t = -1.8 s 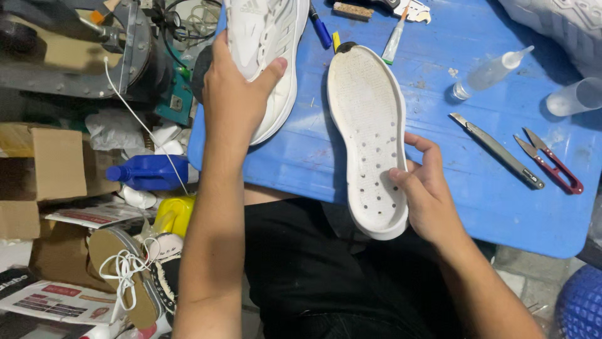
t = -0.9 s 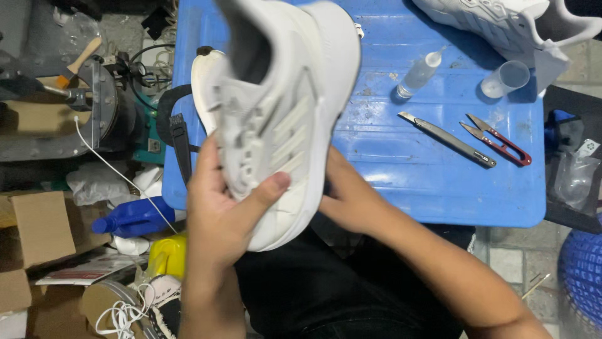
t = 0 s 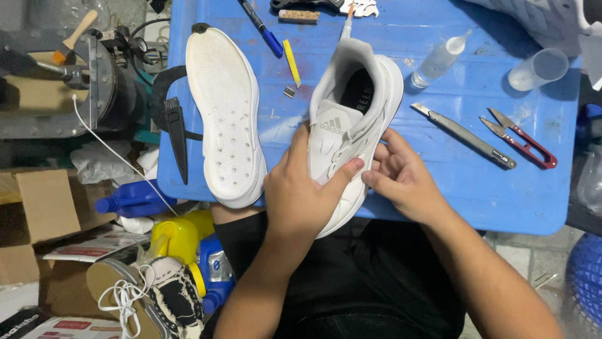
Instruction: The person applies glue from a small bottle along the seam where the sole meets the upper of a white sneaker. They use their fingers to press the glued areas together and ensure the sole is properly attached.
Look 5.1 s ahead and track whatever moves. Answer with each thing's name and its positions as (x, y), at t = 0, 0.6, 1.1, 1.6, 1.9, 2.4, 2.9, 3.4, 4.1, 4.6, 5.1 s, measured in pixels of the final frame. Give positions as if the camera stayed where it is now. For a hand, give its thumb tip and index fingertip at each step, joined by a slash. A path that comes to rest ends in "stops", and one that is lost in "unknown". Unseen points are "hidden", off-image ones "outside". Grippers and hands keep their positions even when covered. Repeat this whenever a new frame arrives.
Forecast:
white Adidas sneaker: (350, 132) (370, 175) (407, 183) (375, 215) (361, 205) (370, 231) (364, 208) (364, 198) stops
small clear glue bottle: (437, 62) (437, 62) (437, 62) (437, 62) (437, 62) (437, 62) (440, 68) (420, 98) (415, 111) (416, 111) (443, 60)
left hand: (359, 163)/(311, 118) (325, 210)/(284, 134) (244, 181)/(230, 169) (312, 253)/(300, 181) (358, 294)/(307, 229) (367, 150)/(363, 135) (366, 113)/(356, 125) (379, 132)/(371, 127) stops
right hand: (365, 177)/(362, 124) (394, 149)/(361, 125) (431, 158)/(389, 135) (394, 160)/(356, 164) (410, 146)/(400, 117) (375, 156)/(378, 137) (422, 95)/(472, 49) (407, 122)/(428, 73) (408, 133)/(409, 100) (412, 134)/(411, 101) (432, 86)/(461, 58)

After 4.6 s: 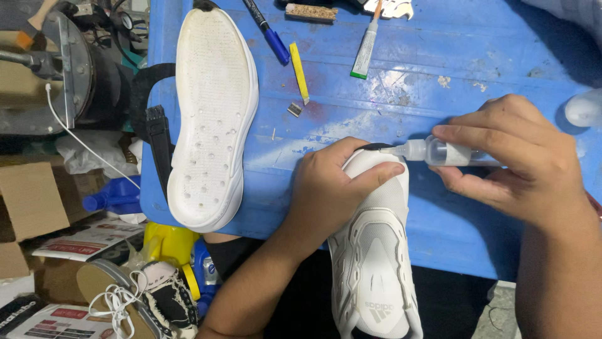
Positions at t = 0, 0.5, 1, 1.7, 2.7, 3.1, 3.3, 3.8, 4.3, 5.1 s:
white Adidas sneaker: (374, 252) (373, 253) (377, 259) (384, 254) (382, 257) (381, 258) (382, 257) (382, 257) (384, 257) (391, 258)
small clear glue bottle: (450, 152) (495, 82) stops
gray utility knife: (516, 185) (516, 185) (516, 185) (516, 185) (516, 185) (516, 185) (516, 185) (516, 185) (516, 185) (470, 155)
left hand: (400, 171)/(384, 149) (398, 170)/(383, 150) (382, 157)/(379, 167) (383, 160)/(392, 143) (364, 153)/(385, 150) (371, 161)/(386, 151) (379, 166)/(390, 149) (389, 174)/(394, 149) (376, 167)/(389, 149) (381, 171)/(387, 152)
right hand: (437, 166)/(441, 128) (469, 103)/(516, 72) (434, 175)/(419, 146) (403, 157)/(387, 142) (400, 163)/(393, 153) (398, 167)/(395, 151) (406, 170)/(398, 150) (404, 169)/(400, 152) (402, 168)/(396, 151) (461, 173)/(472, 151)

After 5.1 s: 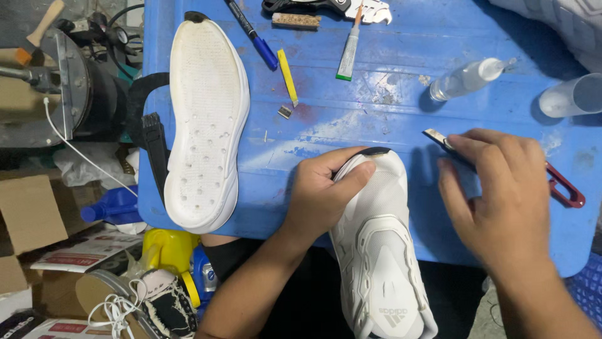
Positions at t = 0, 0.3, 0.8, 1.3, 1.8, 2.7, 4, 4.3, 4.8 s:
gray utility knife: (450, 148) (476, 162) (469, 148) (470, 144) (468, 144) (474, 143) (467, 145) (466, 151) (408, 157)
left hand: (370, 168)/(376, 150) (375, 166)/(380, 150) (377, 168)/(382, 150) (376, 166)/(382, 150) (377, 165)/(381, 148) (379, 167)/(381, 149) (380, 166)/(381, 149) (381, 164)/(383, 148) (380, 171)/(380, 149)
right hand: (445, 168)/(455, 146) (461, 164)/(463, 142) (425, 162)/(413, 145) (424, 161)/(410, 144) (419, 163)/(408, 144) (421, 161)/(402, 139) (418, 165)/(398, 141) (416, 160)/(399, 140) (424, 170)/(399, 143)

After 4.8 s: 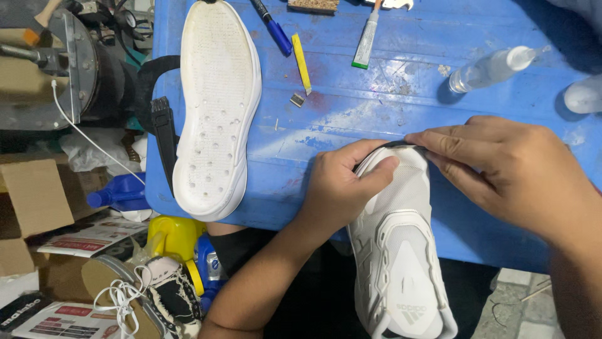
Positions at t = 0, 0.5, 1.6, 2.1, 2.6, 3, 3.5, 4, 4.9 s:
white Adidas sneaker: (399, 249) (392, 253) (377, 242) (373, 251) (388, 259) (397, 287) (385, 293) (373, 274) (376, 260)
gray utility knife: (423, 149) (499, 146) (506, 143) stops
left hand: (392, 164)/(392, 143) (387, 168)/(395, 145) (327, 270)/(334, 231) (344, 290)/(330, 247) outside/(361, 260) (385, 209)/(406, 159) (393, 229)/(407, 178) (378, 220)/(375, 163) (369, 176)/(375, 148)
right hand: (437, 164)/(412, 136) (470, 155)/(455, 134) (421, 194)/(457, 149) (419, 209)/(452, 174) (457, 182)/(423, 153) (444, 213)/(420, 186) (411, 223)/(412, 192) (381, 199)/(397, 175) (367, 181)/(368, 172)

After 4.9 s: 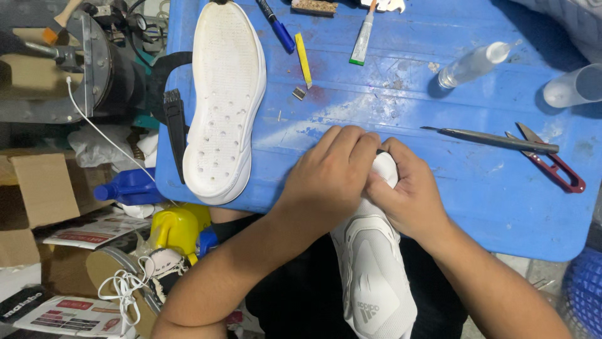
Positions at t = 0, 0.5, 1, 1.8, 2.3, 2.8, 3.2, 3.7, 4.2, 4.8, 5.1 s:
white Adidas sneaker: (373, 247) (374, 245) (373, 245) (375, 241) (376, 242) (375, 243) (377, 242) (373, 243) (368, 241) (347, 230) (345, 224)
left hand: (368, 166)/(373, 140) (370, 166)/(369, 148) (379, 148)/(369, 148) (370, 140)/(368, 141) (377, 139)/(368, 141) (374, 146)/(372, 141) (370, 141)/(373, 137) (372, 137)/(377, 136) (368, 333)/(358, 237) (286, 248)/(308, 207) (272, 243)/(251, 220)
right hand: (365, 174)/(367, 166) (364, 174)/(365, 159) (365, 172)/(367, 165) (365, 171)/(364, 157) (366, 171)/(365, 155) (366, 171)/(368, 162) (368, 173)/(368, 162) (373, 170)/(373, 164) (388, 166)/(397, 138) (452, 188)/(415, 141) (441, 161)/(408, 132)

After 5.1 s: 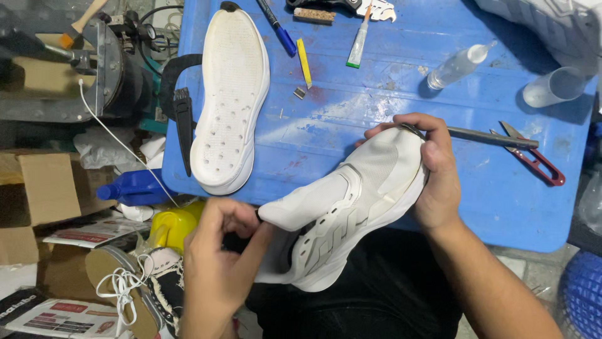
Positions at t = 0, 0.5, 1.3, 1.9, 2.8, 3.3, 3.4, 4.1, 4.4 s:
white Adidas sneaker: (344, 205) (360, 198) (379, 199) (390, 191) (391, 194) (397, 180) stops
small clear glue bottle: (457, 67) (457, 67) (457, 67) (457, 67) (457, 67) (457, 67) (457, 67) (393, 87) (391, 83)
left hand: (277, 225)/(258, 203) (364, 273)/(355, 242) (345, 149)/(369, 120) (348, 160)/(367, 131) (355, 176)/(374, 162) (360, 172)/(378, 147) (360, 167)/(380, 147) (359, 166)/(378, 148) (363, 172)/(381, 146)
right hand: (429, 145)/(400, 123) (389, 153)/(383, 110) (376, 135)/(372, 107) (384, 129)/(378, 106) (380, 155)/(360, 133) (451, 93)/(512, 59) (443, 87)/(482, 48) (397, 106)/(387, 77) (402, 96)/(387, 74)

